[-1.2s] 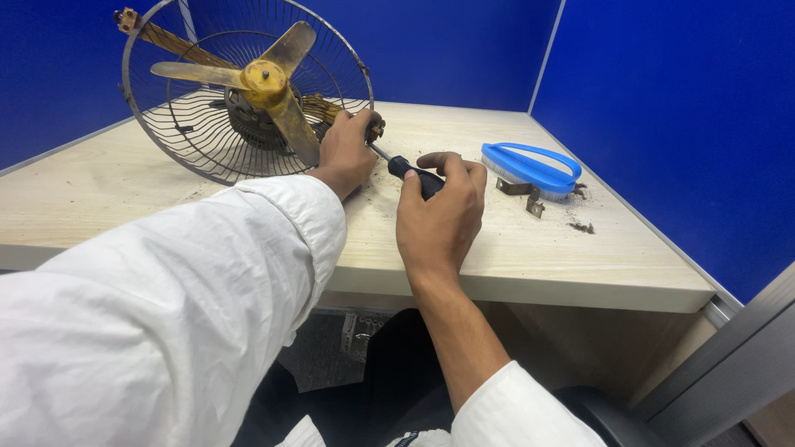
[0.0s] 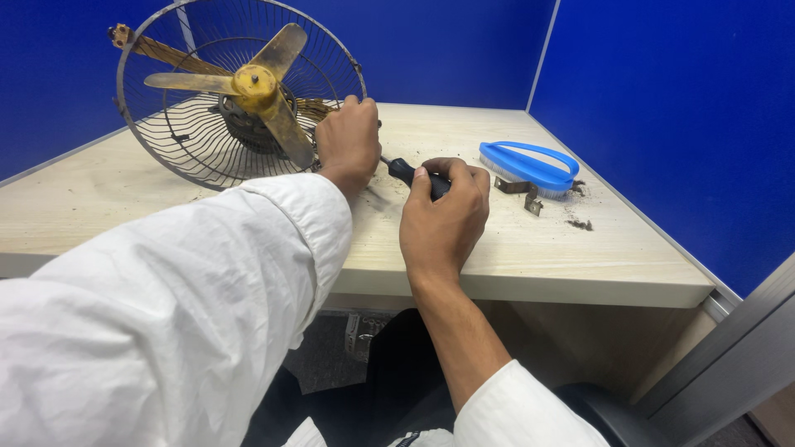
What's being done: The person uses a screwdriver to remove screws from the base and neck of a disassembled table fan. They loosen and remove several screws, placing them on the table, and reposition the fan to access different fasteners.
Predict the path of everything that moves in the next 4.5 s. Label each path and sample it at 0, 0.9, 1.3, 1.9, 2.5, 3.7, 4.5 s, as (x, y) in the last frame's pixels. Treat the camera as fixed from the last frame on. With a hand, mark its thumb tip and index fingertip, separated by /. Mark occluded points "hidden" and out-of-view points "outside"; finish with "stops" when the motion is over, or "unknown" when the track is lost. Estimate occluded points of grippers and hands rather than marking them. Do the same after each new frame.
black-handled screwdriver: (407, 173) (409, 174) (413, 168) (425, 163) (433, 166) (463, 164) (432, 178)
small rusty fastener knob: hidden hidden hidden hidden (383, 110) (425, 177) hidden
left hand: (366, 132)/(368, 120) (349, 139)/(362, 123) (366, 139)/(359, 126) (368, 144)/(358, 130) (385, 117)/(381, 106) (413, 160)/(406, 151) (163, 131)/(95, 91)
right hand: (421, 172)/(426, 174) (428, 172)/(432, 177) (436, 169)/(437, 178) (456, 168)/(452, 176) (462, 164)/(458, 171) (485, 168)/(480, 169) (466, 162)/(460, 170)

